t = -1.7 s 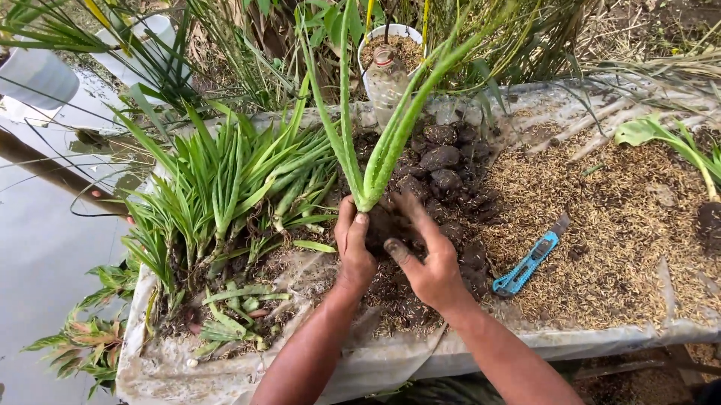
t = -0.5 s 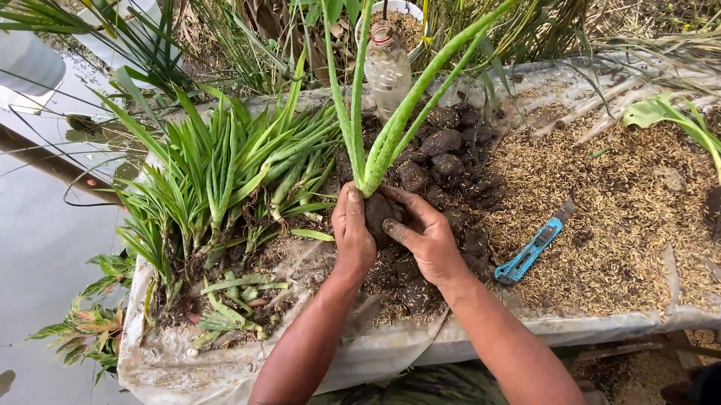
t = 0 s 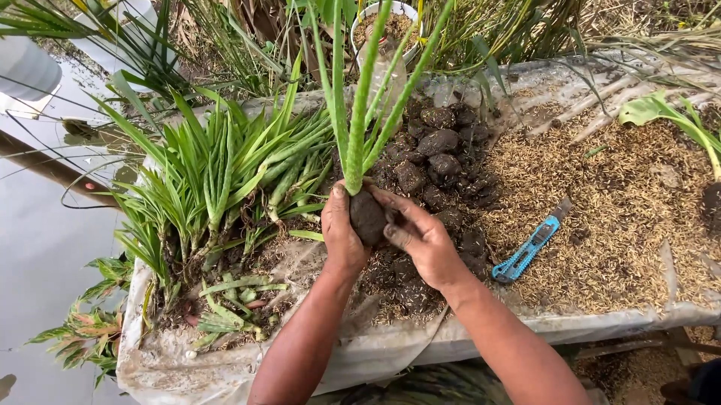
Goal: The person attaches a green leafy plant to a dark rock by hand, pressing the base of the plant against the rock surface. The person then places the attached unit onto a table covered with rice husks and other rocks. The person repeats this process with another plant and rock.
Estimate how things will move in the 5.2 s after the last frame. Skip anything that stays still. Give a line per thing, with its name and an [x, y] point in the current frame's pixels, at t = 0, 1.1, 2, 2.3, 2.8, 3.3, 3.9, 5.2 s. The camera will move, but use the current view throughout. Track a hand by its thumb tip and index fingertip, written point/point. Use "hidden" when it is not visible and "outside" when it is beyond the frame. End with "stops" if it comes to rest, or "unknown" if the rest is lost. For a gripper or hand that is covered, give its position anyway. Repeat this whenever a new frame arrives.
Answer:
large aloe plant with dark mud ball: [356, 163] [388, 165] [391, 169] [392, 168] [388, 174] [393, 177] [349, 186] [540, 107]
left hand: [337, 190]/[365, 179] [369, 208]/[379, 175] [385, 212]/[386, 179] [378, 212]/[385, 180] [383, 210]/[391, 183] [384, 210]/[397, 184] [384, 196]/[391, 193] [562, 121]/[535, 121]
right hand: [381, 235]/[377, 198] [391, 231]/[395, 190] [403, 220]/[401, 194] [400, 221]/[398, 193] [393, 224]/[391, 196] [402, 225]/[405, 194] [488, 185]/[496, 153] [585, 150]/[587, 127]

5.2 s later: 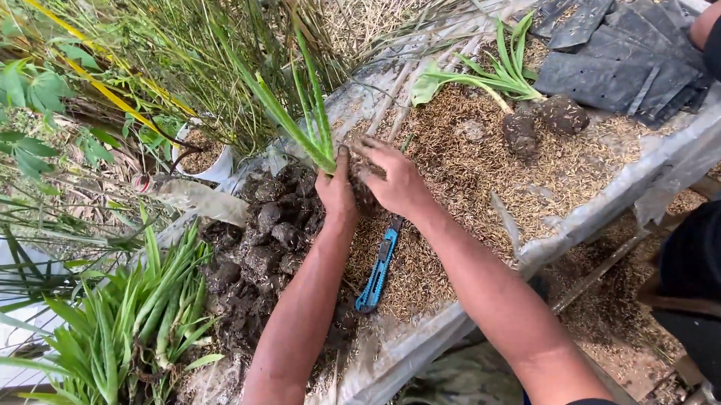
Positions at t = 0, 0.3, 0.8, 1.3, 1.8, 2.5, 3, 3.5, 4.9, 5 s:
large aloe plant with dark mud ball: [320, 149] [313, 149] [319, 143] [315, 145] [329, 138] [309, 142] [348, 129] [319, 128] [358, 122] [358, 125]
left hand: [352, 144]/[344, 149] [338, 145]/[334, 142] [339, 144]/[338, 143] [336, 140]/[332, 141] [351, 147]/[343, 140] [316, 148]/[323, 152] [361, 133]/[355, 128] [353, 134]/[336, 129] [374, 159]/[352, 134] [374, 162]/[353, 135]
right hand: [361, 168]/[356, 147] [356, 195]/[356, 164] [365, 208]/[366, 202] [379, 165]/[375, 135] [361, 188]/[353, 158] [360, 207]/[360, 198] [368, 153]/[366, 126] [347, 215]/[359, 187] [394, 159]/[392, 148] [382, 186]/[387, 167]

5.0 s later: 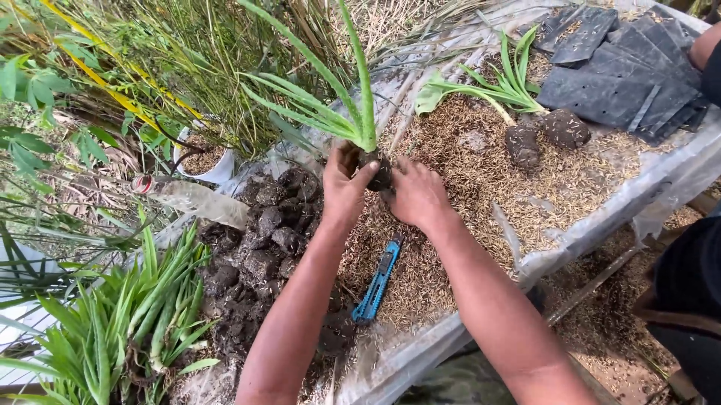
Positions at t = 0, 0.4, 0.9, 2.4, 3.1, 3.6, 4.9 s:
large aloe plant with dark mud ball: [363, 133] [375, 128] [355, 141] [415, 112] [390, 156] [385, 173] [459, 120]
left hand: [377, 170]/[357, 143] [386, 163]/[360, 132] [377, 166]/[345, 147] [251, 305]/[250, 277] [225, 364]/[224, 337] [214, 371]/[215, 346] [211, 384]/[208, 363]
right hand: [385, 194]/[390, 175] [401, 205]/[397, 195] [381, 169]/[371, 152] [416, 149]/[416, 127] [406, 183]/[417, 150] [409, 182]/[404, 137] [484, 133]/[488, 105]

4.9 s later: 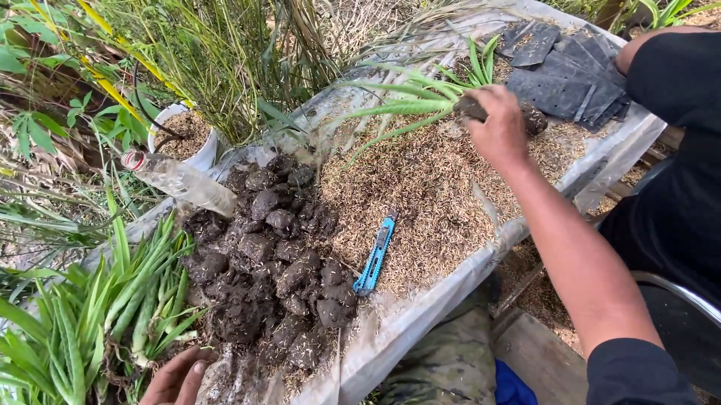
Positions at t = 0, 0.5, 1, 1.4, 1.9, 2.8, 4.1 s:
left hand: [204, 372]/[200, 351] [199, 367]/[197, 353] [369, 326]/[374, 259] [301, 326]/[300, 272] [221, 350]/[209, 317] [142, 356]/[129, 359] [128, 298]/[130, 306]

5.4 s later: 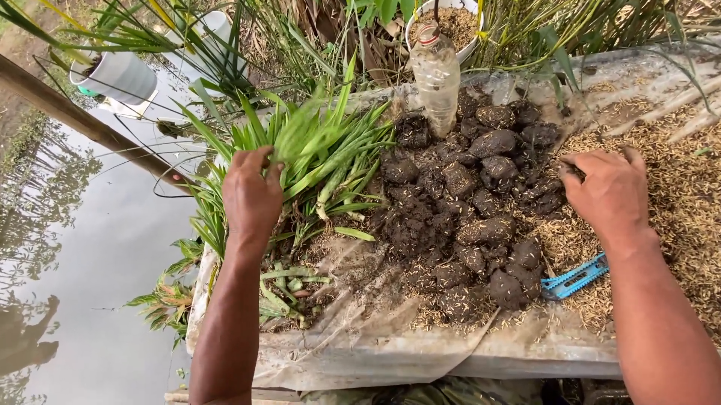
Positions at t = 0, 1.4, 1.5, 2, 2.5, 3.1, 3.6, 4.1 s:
medium spotted aloe plant: hidden [265, 177] [260, 176] [243, 180] [283, 180] [333, 173] [353, 193] [328, 195]
small thin-leaved aloe plant: [302, 135] [351, 178] stops
left hand: [279, 164]/[271, 150] [276, 218]/[266, 203] [263, 212]/[259, 203] [259, 217]/[262, 200] [296, 212]/[311, 199] [349, 197]/[361, 178] [371, 226]/[358, 190] [363, 197]/[356, 202]
right hand: [559, 176]/[565, 162] [568, 172]/[573, 155] [572, 170]/[581, 154] [573, 167]/[581, 147] [571, 165]/[582, 147] [411, 233]/[399, 216] [377, 250]/[366, 237] [382, 258]/[374, 247]

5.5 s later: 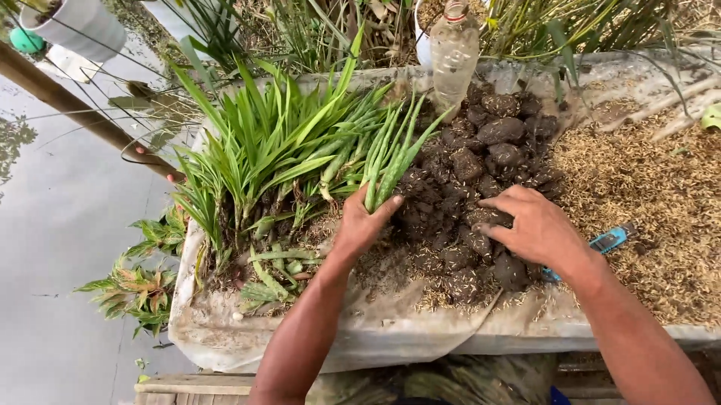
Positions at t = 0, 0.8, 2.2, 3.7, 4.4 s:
medium spotted aloe plant: [381, 174] [354, 166] stops
left hand: [401, 204]/[391, 205] [371, 181]/[366, 185] [377, 181]/[371, 179] [370, 180]/[365, 182] [371, 179]/[366, 178]
right hand: [483, 230]/[486, 209] [432, 233]/[435, 190] [436, 231]/[439, 206] [425, 233]/[402, 210] [421, 234]/[404, 213]

